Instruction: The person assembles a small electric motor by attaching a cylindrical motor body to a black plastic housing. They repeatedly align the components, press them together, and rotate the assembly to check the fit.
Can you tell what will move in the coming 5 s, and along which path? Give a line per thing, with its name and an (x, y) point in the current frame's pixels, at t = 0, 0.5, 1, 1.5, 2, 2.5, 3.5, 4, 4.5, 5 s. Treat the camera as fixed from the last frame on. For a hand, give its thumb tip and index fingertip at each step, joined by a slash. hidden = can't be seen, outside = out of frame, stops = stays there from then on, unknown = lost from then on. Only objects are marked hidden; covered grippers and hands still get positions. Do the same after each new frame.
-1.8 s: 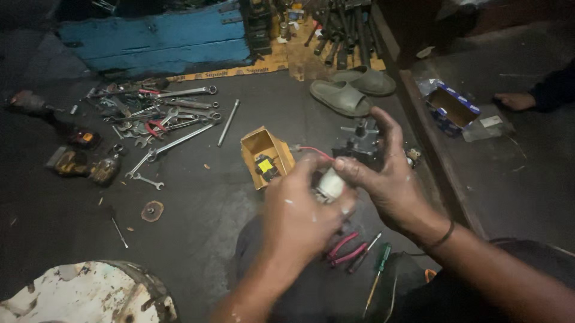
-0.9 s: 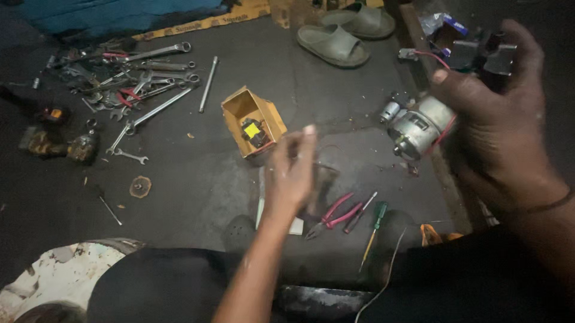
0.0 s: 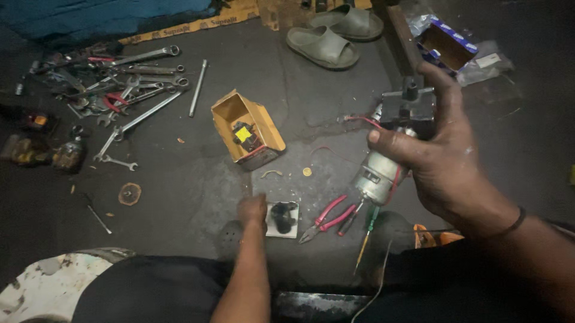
silver cylindrical motor with red wire: (381, 172) (331, 224) (305, 180) (321, 155) (354, 151) (356, 143) (333, 208) (323, 224) (337, 224) (376, 185)
black plastic pump housing: (409, 108) (327, 145) (283, 140) (263, 125) (270, 130) (279, 129) (292, 156) (294, 162) (301, 164) (276, 157)
left hand: (268, 186)/(256, 190) (315, 116)/(343, 124) (265, 115)/(299, 126) (232, 94)/(268, 103) (229, 102)/(268, 113) (240, 103)/(268, 109) (260, 122)/(283, 133) (262, 130)/(288, 142) (271, 132)/(298, 141) (242, 121)/(277, 133)
right hand: (377, 144)/(421, 69) (307, 199)/(334, 88) (307, 182)/(337, 95) (310, 186)/(330, 122) (350, 181)/(347, 135) (378, 140)/(347, 155) (355, 244)/(319, 160) (334, 256)/(296, 153) (361, 265)/(312, 166) (374, 198)/(370, 164)

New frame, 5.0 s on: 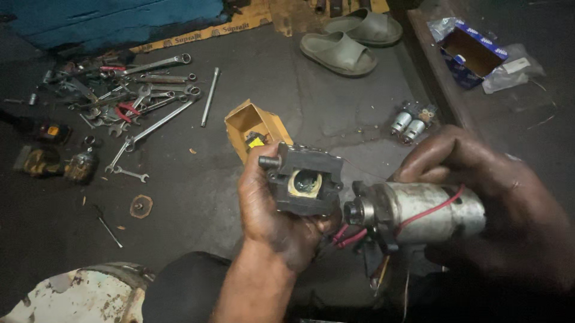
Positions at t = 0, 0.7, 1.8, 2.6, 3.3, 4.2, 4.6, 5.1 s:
silver cylindrical motor with red wire: (422, 213) (415, 202) (396, 205) (402, 198) (417, 181) (416, 182) (403, 194) (382, 201)
black plastic pump housing: (305, 179) (314, 183) (318, 186) (315, 185) (309, 232) (319, 215) (288, 186) (298, 183)
left hand: (266, 140)/(306, 152) (271, 146)/(303, 153) (273, 152)/(295, 165) (268, 159)/(288, 163) (338, 177)/(338, 168) (342, 177)/(347, 164) (254, 144)/(262, 144) (263, 144)/(274, 140)
right hand: (419, 227)/(414, 188) (424, 235)/(431, 174) (402, 246)/(423, 186) (402, 217)/(401, 182) (441, 195)/(417, 163) (433, 197)/(412, 168) (416, 221)/(407, 176) (383, 232)/(385, 180)

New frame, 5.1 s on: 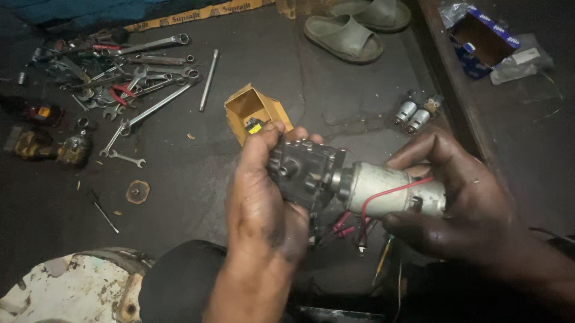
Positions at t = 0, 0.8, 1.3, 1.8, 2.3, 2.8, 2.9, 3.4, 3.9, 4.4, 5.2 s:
silver cylindrical motor with red wire: (391, 191) (382, 191) (378, 190) (376, 190) (374, 195) (374, 199) (374, 201) (370, 202) (372, 211) (376, 191) (365, 186)
black plastic pump housing: (305, 170) (307, 171) (306, 172) (306, 171) (308, 173) (306, 177) (305, 177) (309, 177) (305, 183) (315, 165) (309, 163)
left hand: (270, 129)/(281, 126) (263, 130)/(271, 121) (263, 130)/(268, 122) (264, 128)/(267, 126) (267, 133)/(270, 125) (257, 140)/(261, 127) (258, 141)/(263, 130) (259, 143)/(264, 129) (256, 145)/(261, 125) (299, 145)/(305, 140) (308, 136)/(304, 131)
right hand: (391, 223)/(395, 170) (377, 221)/(391, 172) (374, 221)/(383, 168) (369, 222)/(377, 169) (372, 230)/(379, 175) (370, 236)/(381, 177) (370, 237)/(382, 179) (354, 236)/(357, 179) (363, 249)/(371, 180) (392, 209)/(383, 173) (369, 219)/(388, 148)

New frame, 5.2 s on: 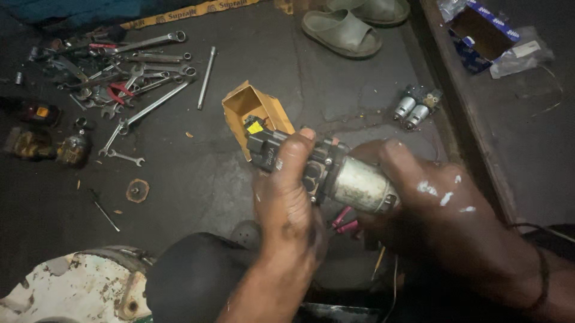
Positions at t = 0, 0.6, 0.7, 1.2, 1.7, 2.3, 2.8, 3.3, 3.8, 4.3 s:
silver cylindrical motor with red wire: (361, 185) (362, 186) (362, 185) (371, 185) (363, 180) (364, 180) (365, 185) (347, 192) (342, 215) (323, 226)
black plastic pump housing: (305, 163) (295, 164) (294, 162) (297, 161) (301, 160) (302, 161) (301, 165) (287, 157) (284, 161) (263, 161)
left hand: (304, 136)/(300, 131) (275, 127)/(292, 131) (274, 131)/(296, 135) (274, 126)/(291, 129) (278, 128)/(306, 128) (278, 132)/(297, 127) (277, 134)/(309, 137) (254, 132)/(294, 135) (244, 138)/(297, 142) (215, 139)/(275, 140)
right hand: (366, 218)/(383, 148) (360, 225)/(376, 165) (360, 227)/(370, 155) (365, 230)/(374, 157) (388, 171)/(367, 174) (395, 168)/(369, 168) (367, 209)/(362, 171) (348, 220)/(380, 140) (426, 171)/(426, 141) (398, 280)/(359, 202)

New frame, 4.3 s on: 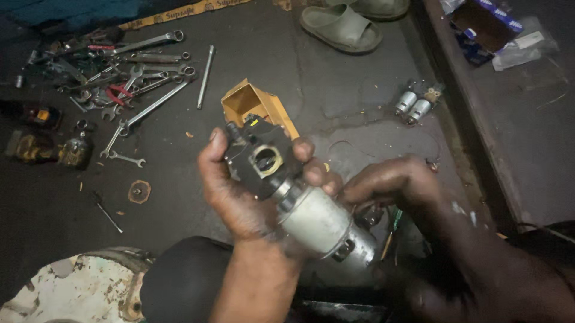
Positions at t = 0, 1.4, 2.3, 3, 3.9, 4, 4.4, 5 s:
silver cylindrical motor with red wire: (322, 223) (389, 173) (377, 180) (362, 204) (363, 261) (358, 253) (364, 245) (359, 249)
black plastic pump housing: (261, 158) (297, 147) (295, 151) (295, 167) (288, 256) (288, 246) (296, 251) (297, 250)
left hand: (211, 136)/(271, 137) (256, 113)/(287, 119) (313, 139)/(307, 137) (250, 128)/(281, 126) (308, 304)/(272, 234) (311, 298)/(272, 206) (322, 274)/(303, 216) (311, 271)/(299, 216)
right hand: (398, 276)/(358, 197) (418, 202)/(398, 161) (394, 197)/(388, 160) (374, 212)/(366, 173) (373, 270)/(346, 227) (368, 272)/(338, 228) (383, 268)/(346, 219) (353, 242)/(345, 231)

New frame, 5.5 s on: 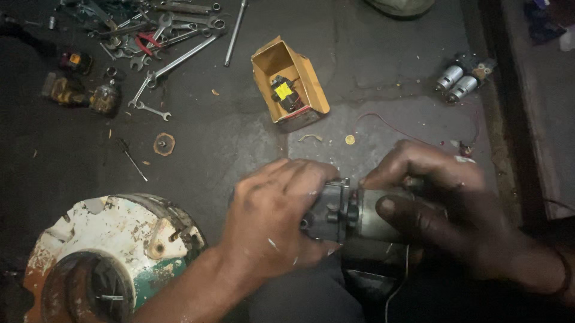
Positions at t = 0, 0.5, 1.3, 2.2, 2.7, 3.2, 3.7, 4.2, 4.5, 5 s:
silver cylindrical motor with red wire: (386, 214) (383, 212) (400, 203) (410, 210) (406, 229) (404, 255) (380, 249) (380, 258) (407, 276) (427, 284)
black plastic pump housing: (323, 212) (325, 214) (335, 203) (338, 206) (343, 230) (347, 252) (328, 243) (333, 247) (333, 245) (338, 243)
left hand: (337, 238)/(333, 177) (336, 237)/(329, 179) (349, 229)/(337, 172) (358, 227)/(338, 174) (353, 261)/(339, 197) (332, 283)/(343, 213) (328, 269)/(333, 199) (320, 270)/(329, 203) (325, 257)/(325, 194) (324, 256)/(333, 198)
right hand: (385, 204)/(378, 192) (381, 206)/(370, 193) (396, 193)/(398, 189) (403, 229)/(393, 203) (406, 273)/(394, 214) (398, 274)/(403, 236) (382, 271)/(377, 235) (383, 283)/(390, 228) (468, 223)/(448, 227) (501, 230)/(497, 234)

